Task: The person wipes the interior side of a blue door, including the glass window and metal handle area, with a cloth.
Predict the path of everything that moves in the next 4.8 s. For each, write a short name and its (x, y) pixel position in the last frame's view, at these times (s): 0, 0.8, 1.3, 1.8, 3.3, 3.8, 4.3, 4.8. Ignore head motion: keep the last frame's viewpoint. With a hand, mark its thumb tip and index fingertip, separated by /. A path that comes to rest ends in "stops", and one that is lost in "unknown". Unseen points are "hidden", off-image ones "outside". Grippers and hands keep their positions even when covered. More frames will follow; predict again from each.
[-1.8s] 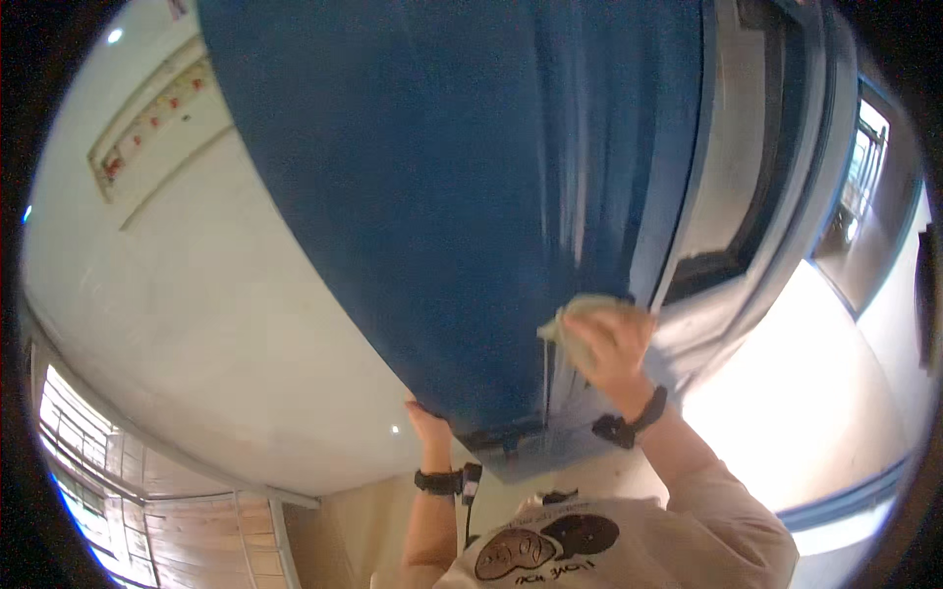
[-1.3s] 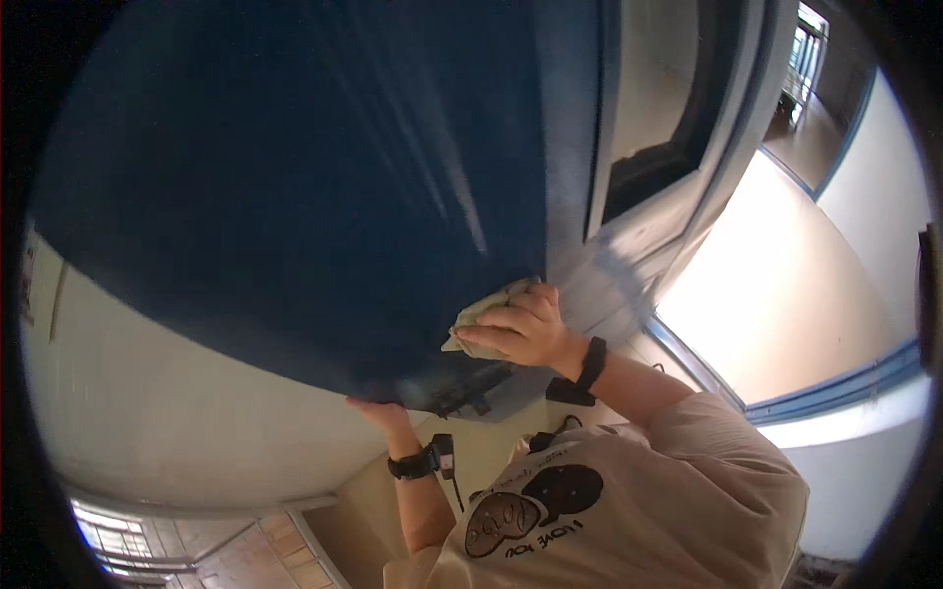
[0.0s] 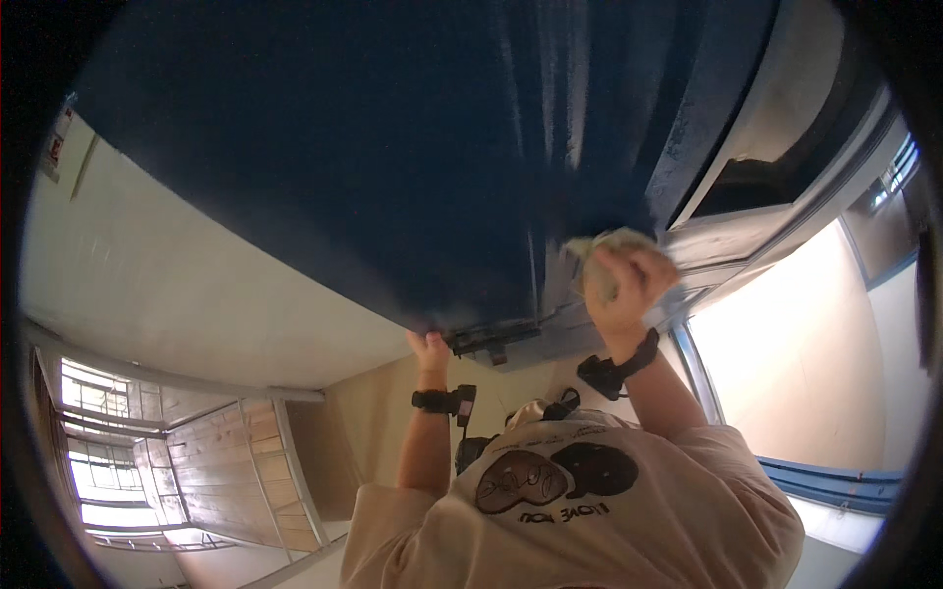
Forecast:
pale green cloth: (610, 256) (492, 249) (511, 206) (533, 275) (668, 269) (779, 234) (783, 236) (746, 262)
left hand: (430, 330)/(422, 305) (436, 322)/(418, 289) (436, 325)/(424, 294) (434, 318)/(421, 281) (368, 327)/(364, 311) (356, 344)/(361, 320) (408, 352)/(396, 345) (415, 345)/(397, 343)
right hand: (593, 258)/(607, 249) (487, 257)/(478, 235) (496, 216)/(493, 182) (520, 280)/(519, 268) (673, 261)/(692, 257) (779, 227)/(792, 224) (785, 230)/(799, 226) (762, 253)/(763, 253)

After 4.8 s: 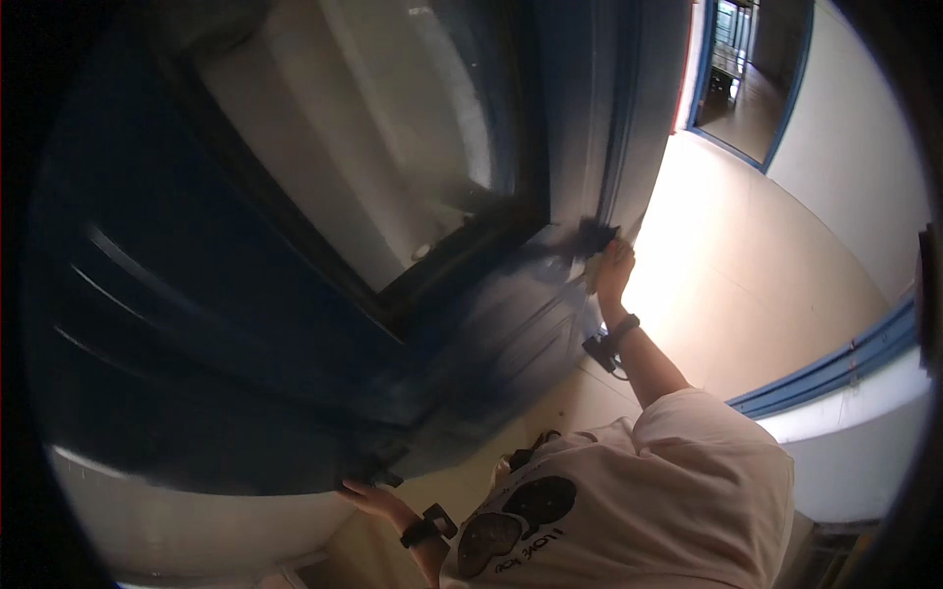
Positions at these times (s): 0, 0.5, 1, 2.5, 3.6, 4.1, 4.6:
pale green cloth: (601, 261) (590, 248) (604, 215) (631, 189) (588, 231) (480, 325) (377, 422)
left hand: (343, 480)/(333, 483) (348, 485)/(337, 486) (344, 493)/(334, 491) (379, 462)/(354, 475) (384, 458)/(364, 482) (375, 454)/(366, 456) (387, 446)/(383, 453)
right hand: (611, 243)/(615, 240) (588, 237)/(604, 221) (606, 211)/(615, 194) (622, 181)/(633, 175) (581, 217)/(589, 203) (468, 334)/(466, 316) (384, 434)/(366, 441)

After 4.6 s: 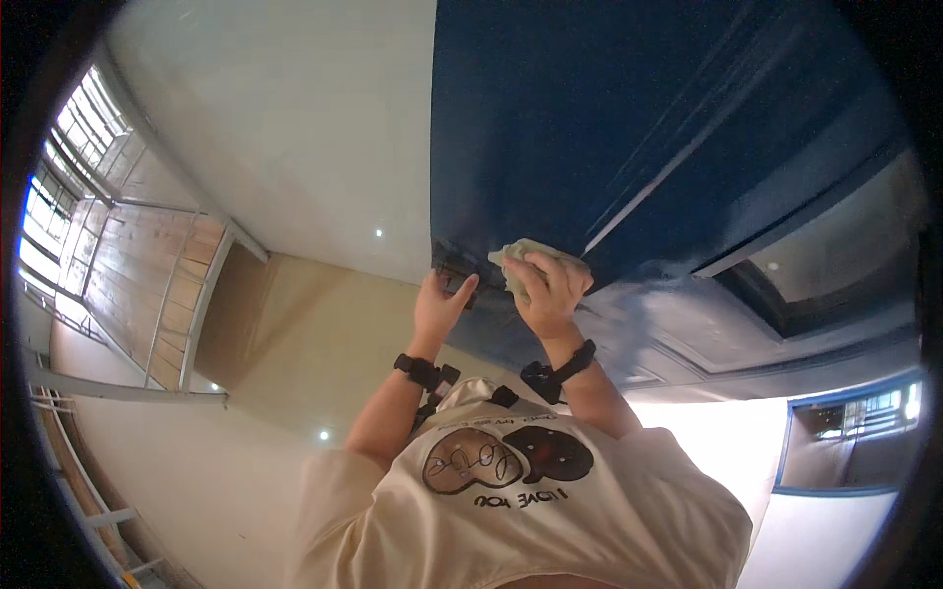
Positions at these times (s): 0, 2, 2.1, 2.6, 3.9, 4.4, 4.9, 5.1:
pale green cloth: (530, 265) (630, 324) (691, 334) (635, 351) (721, 372) (742, 387) (726, 396) (737, 406)
left hand: (476, 280)/(454, 276) (428, 263)/(414, 257) (419, 260)/(402, 257) (398, 259)/(385, 258) (366, 248)/(357, 263) (378, 262)/(355, 255) (409, 270)/(376, 278) (434, 264)/(403, 268)
right hand: (515, 276)/(508, 264) (603, 326)/(613, 321) (670, 330)/(687, 330) (615, 356)/(621, 350) (711, 359)/(724, 365) (734, 381)/(748, 386) (733, 386)/(742, 393) (746, 395)/(753, 398)

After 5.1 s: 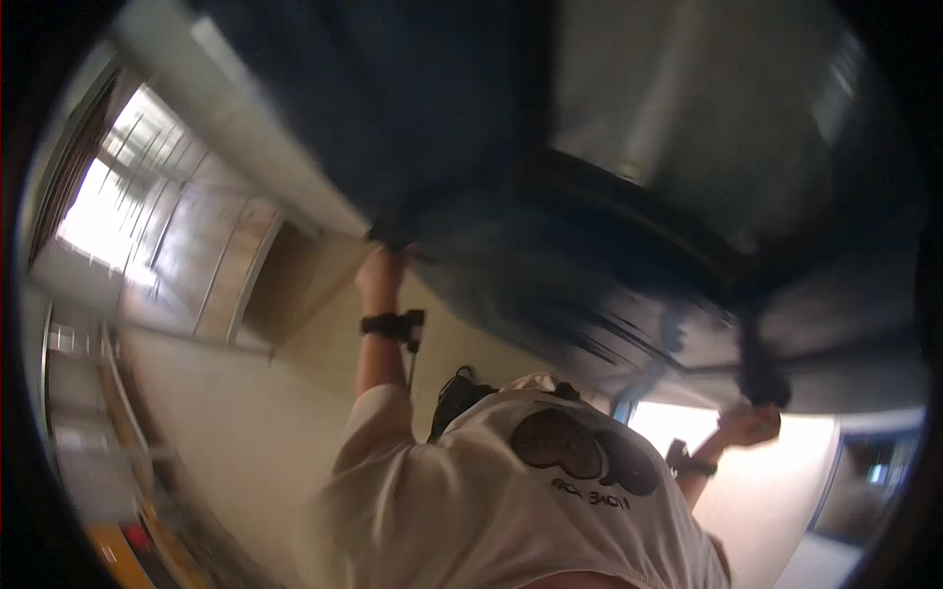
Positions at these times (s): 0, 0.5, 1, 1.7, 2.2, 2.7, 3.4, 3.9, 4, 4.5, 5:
pale green cloth: (751, 420) (788, 387) (707, 327) (406, 183) (468, 221) (666, 301) (735, 365) (787, 401) (792, 400) (812, 409) (734, 369)
left hand: (413, 243)/(395, 248) (427, 246)/(406, 263) (454, 239)/(436, 264) (474, 251)/(465, 259) (471, 249)/(453, 264) (458, 244)/(437, 265) (445, 235)/(409, 213) (460, 254)/(441, 236) (472, 245)/(448, 227) (467, 225)/(443, 212) (452, 191)/(426, 182)
right hand: (764, 407)/(773, 411) (803, 363)/(810, 378) (696, 304)/(715, 308) (406, 204)/(394, 195) (464, 246)/(449, 234) (646, 316)/(640, 305) (720, 365)/(734, 359) (794, 401)/(808, 409) (789, 388)/(810, 403) (811, 402)/(829, 408) (738, 375)/(738, 368)

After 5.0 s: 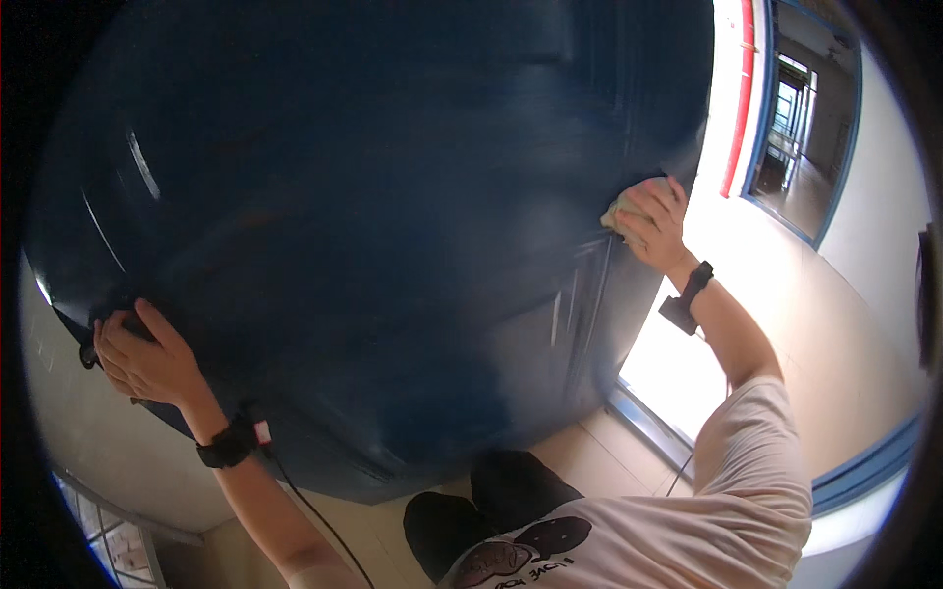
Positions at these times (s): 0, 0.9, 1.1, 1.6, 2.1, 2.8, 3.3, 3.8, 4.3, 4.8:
pale green cloth: (625, 211) (635, 165) (656, 121) (589, 128) (609, 151) (308, 213) (512, 152) (233, 237) (382, 131) (348, 217)
left hand: (135, 295)/(115, 307) (146, 281)/(122, 288) (151, 287)/(123, 291) (156, 291)/(125, 286) (149, 288)/(118, 292) (161, 287)/(125, 279) (158, 284)/(127, 278) (156, 287)/(130, 281) (159, 287)/(124, 288) (153, 292)/(123, 290)
right hand: (636, 212)/(626, 201) (638, 183)/(627, 159) (644, 125)/(656, 97) (577, 151)/(571, 121) (609, 163)/(606, 136) (316, 220)/(297, 217) (504, 159)/(498, 136) (217, 270)/(221, 258) (393, 138)/(379, 120) (356, 222)/(341, 212)

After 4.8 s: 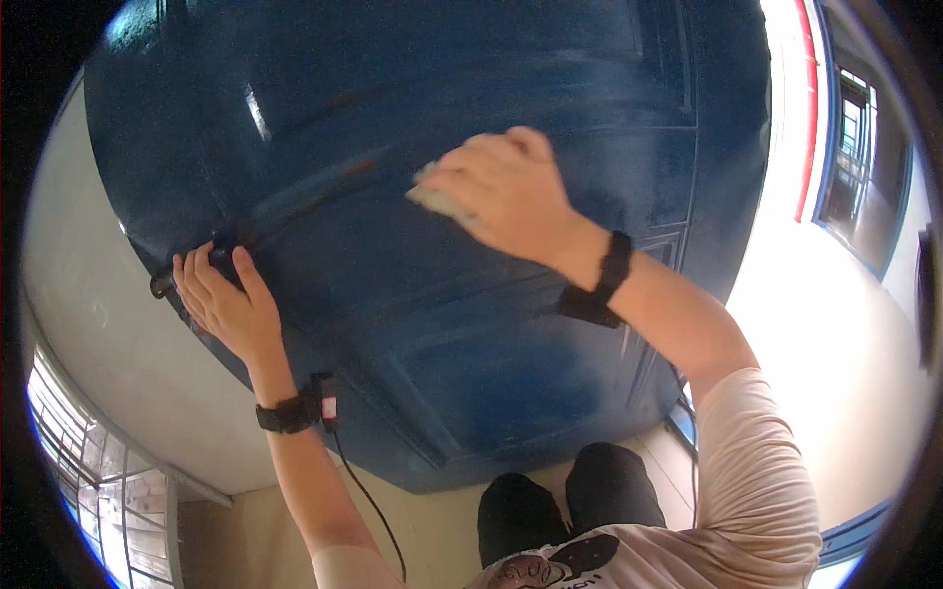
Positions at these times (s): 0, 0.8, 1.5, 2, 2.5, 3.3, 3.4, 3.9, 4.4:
pale green cloth: (441, 194) (709, 152) (770, 155) (742, 205) (696, 269) (714, 172) (705, 157) (693, 169) (626, 205)
left hand: (238, 246)/(206, 242) (239, 240)/(199, 238) (223, 249)/(187, 245) (204, 254)/(185, 247) (201, 257)/(182, 247) (225, 253)/(200, 238) (220, 252)/(192, 237) (233, 253)/(198, 237) (644, 281)/(626, 181)
right hand: (447, 200)/(434, 189) (711, 159)/(710, 142) (755, 151)/(760, 141) (739, 213)/(745, 199) (699, 271)/(700, 254) (696, 164)/(710, 145) (690, 146)/(706, 129) (679, 171)/(689, 144) (627, 213)/(626, 164)

